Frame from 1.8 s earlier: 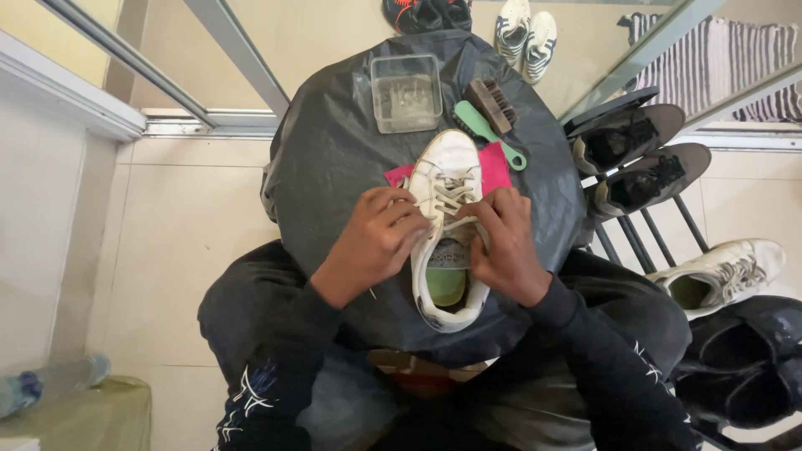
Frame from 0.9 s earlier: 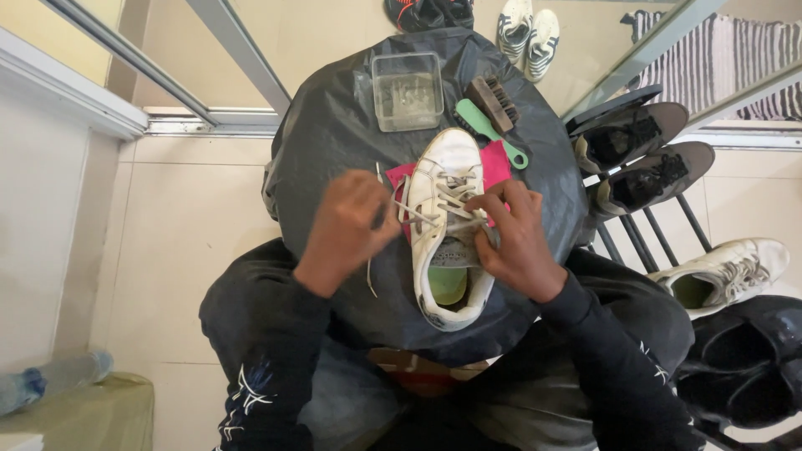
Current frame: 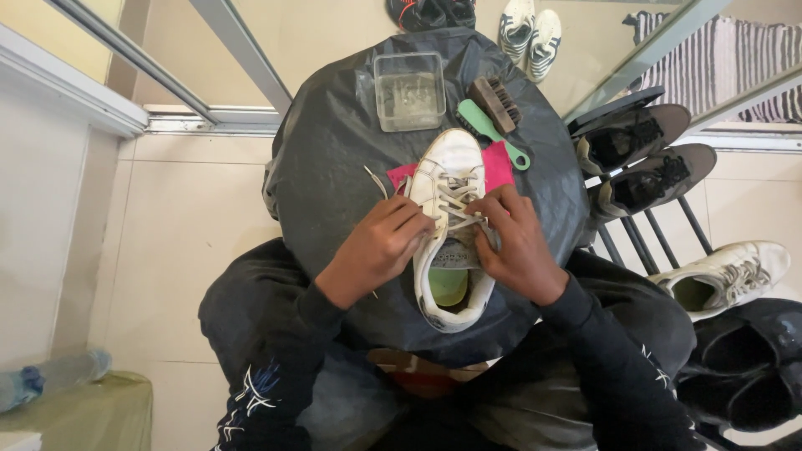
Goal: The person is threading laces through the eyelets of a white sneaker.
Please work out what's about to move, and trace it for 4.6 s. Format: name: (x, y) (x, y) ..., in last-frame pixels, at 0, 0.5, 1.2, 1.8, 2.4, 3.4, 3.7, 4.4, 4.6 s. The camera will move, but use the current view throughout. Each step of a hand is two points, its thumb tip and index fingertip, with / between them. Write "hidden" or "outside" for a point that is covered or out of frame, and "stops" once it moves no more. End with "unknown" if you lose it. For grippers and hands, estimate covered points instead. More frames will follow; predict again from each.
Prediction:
left hand: (426, 230)/(428, 232) (412, 255)/(430, 229) (423, 245)/(423, 233) (416, 224)/(419, 209) (443, 215)/(450, 202) (450, 218)/(452, 179) (452, 217)/(455, 179) (443, 214)/(440, 187) (438, 208)/(428, 175)
right hand: (481, 229)/(469, 212) (482, 229)/(467, 215) (483, 229)/(474, 208) (472, 230)/(469, 206) (442, 221)/(447, 209) (484, 186)/(481, 181) (482, 189)/(479, 187) (444, 222)/(452, 219) (439, 224)/(450, 224)

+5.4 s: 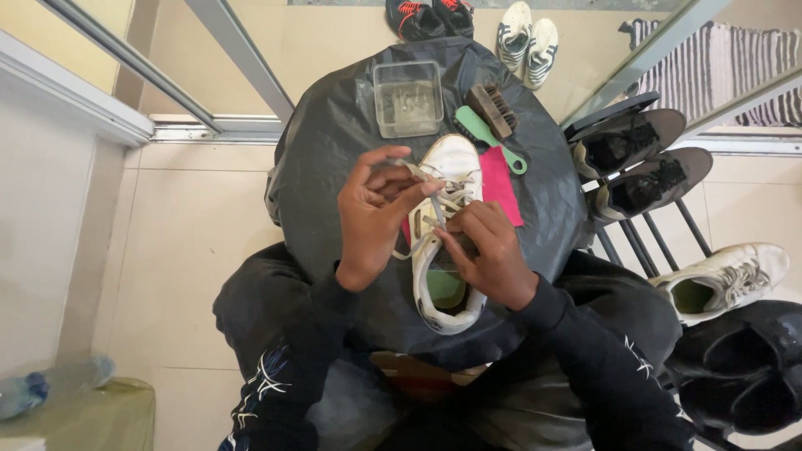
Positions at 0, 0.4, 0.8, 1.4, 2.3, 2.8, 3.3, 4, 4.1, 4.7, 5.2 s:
off-white shoelace: (437, 204) (436, 204) (432, 205) (430, 206) (462, 202) (464, 192) (466, 196) (471, 196) (466, 194) (450, 196) (445, 194)
left hand: (432, 185)/(407, 149) (438, 180)/(411, 140) (425, 175)/(398, 138) (412, 156)/(390, 134) (476, 207)/(490, 181) (478, 222)/(497, 194) (470, 234)/(485, 225) (435, 215)/(458, 207) (430, 210)/(448, 203) (396, 182)/(401, 164) (376, 167)/(371, 135)
right hand: (437, 230)/(449, 231) (439, 232)/(451, 234) (438, 232)/(448, 232) (439, 232)/(447, 233) (470, 208)/(475, 205) (480, 202)/(482, 194) (492, 195)/(492, 191) (529, 176)/(530, 173) (533, 175)/(533, 171) (506, 190)/(508, 181) (512, 188)/(508, 185)

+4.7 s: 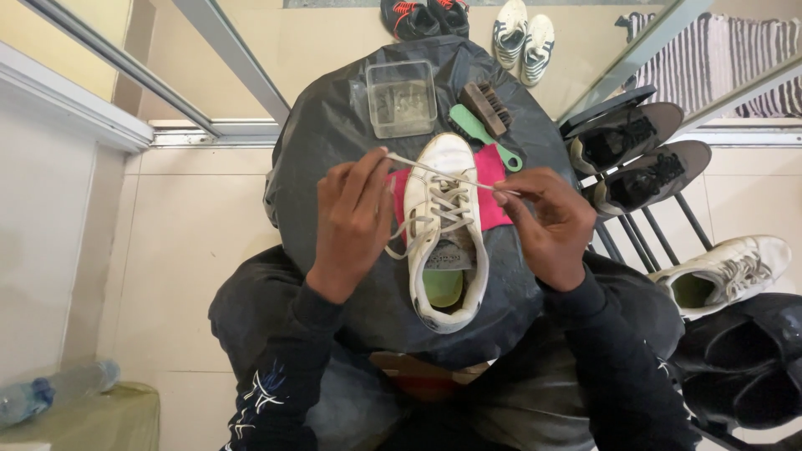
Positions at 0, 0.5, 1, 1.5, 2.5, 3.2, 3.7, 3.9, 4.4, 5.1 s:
off-white shoelace: (441, 195) (436, 194) (434, 195) (436, 194) (454, 208) (449, 211) (453, 207) stops
left hand: (388, 183)/(392, 164) (368, 168)/(361, 136) (355, 162)/(355, 132) (360, 155)/(361, 133) (470, 206)/(478, 201) (456, 232)/(459, 227) (459, 241)/(460, 239) (459, 241)/(461, 238) (469, 239)/(468, 236) (463, 234)/(462, 229)
right hand: (497, 188)/(499, 179) (502, 186)/(499, 183) (510, 178)/(506, 177) (522, 177)/(521, 169) (482, 210)/(477, 208) (478, 245)/(480, 229) (491, 234)/(481, 231) (491, 234)/(480, 230) (485, 230)/(478, 223) (489, 231)/(480, 222)

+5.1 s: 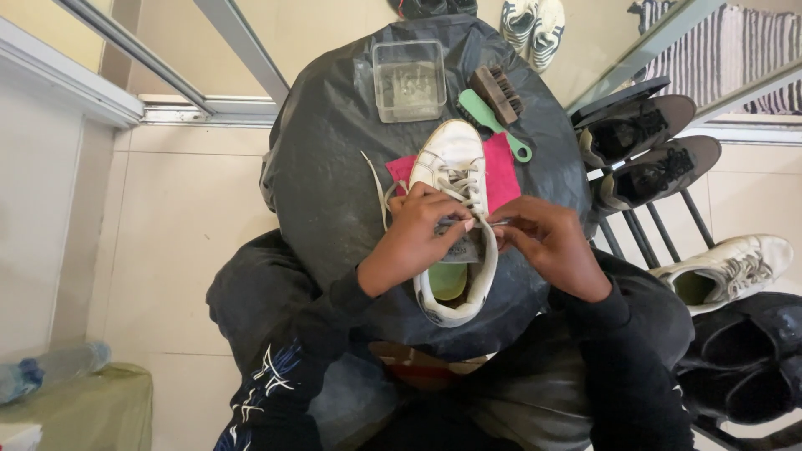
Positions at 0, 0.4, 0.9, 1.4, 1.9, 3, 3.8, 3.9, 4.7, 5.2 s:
right hand: (497, 226)/(488, 216) (511, 226)/(504, 217) (496, 229)/(494, 224) (493, 232)/(493, 222) (520, 218)/(523, 216) (493, 228)/(493, 226) (494, 229)/(494, 224) (493, 229)/(493, 226) (493, 228)/(495, 226) (514, 224)/(516, 222)

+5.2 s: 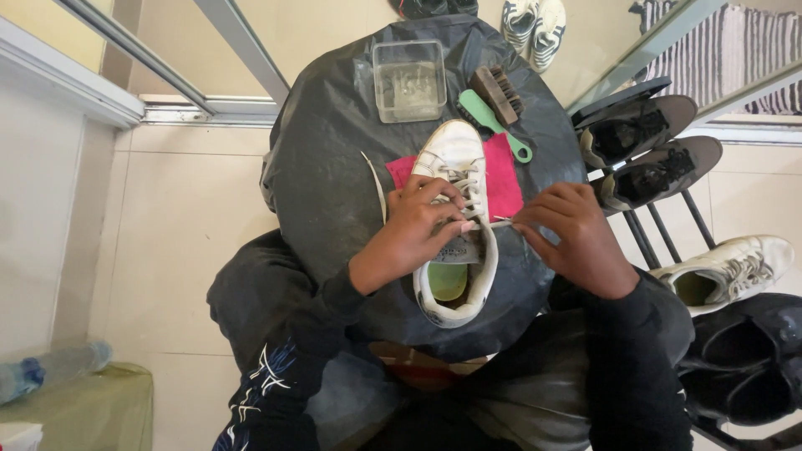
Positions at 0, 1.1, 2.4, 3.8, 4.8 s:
left hand: (467, 226)/(460, 227) (468, 229)/(462, 228) (447, 222)/(454, 213) (475, 227)/(475, 224) (477, 223)/(466, 238)
right hand: (516, 224)/(518, 222) (495, 230)/(495, 226) (507, 228)/(507, 224) (491, 227)/(490, 225) (490, 231)/(489, 228)

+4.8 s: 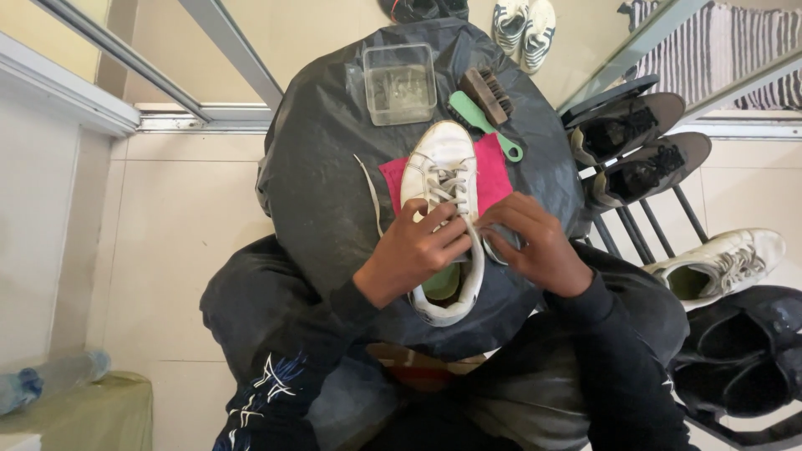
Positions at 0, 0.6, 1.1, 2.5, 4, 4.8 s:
white sneaker: (444, 223) (443, 223) (444, 223) (434, 229) stops
off-white shoelace: (449, 193) (447, 191) (450, 199) (435, 209) (430, 211) (415, 222)
left hand: (467, 221)/(456, 237) (451, 219)/(451, 226) (444, 226)/(448, 216) (408, 242)/(416, 224) (405, 233)/(405, 229) (347, 235)/(352, 217)
right hand: (480, 229)/(480, 226) (469, 225)/(471, 228) (491, 232)/(496, 239) (435, 240)/(432, 241) (426, 244)/(422, 240) (466, 229)/(455, 232)

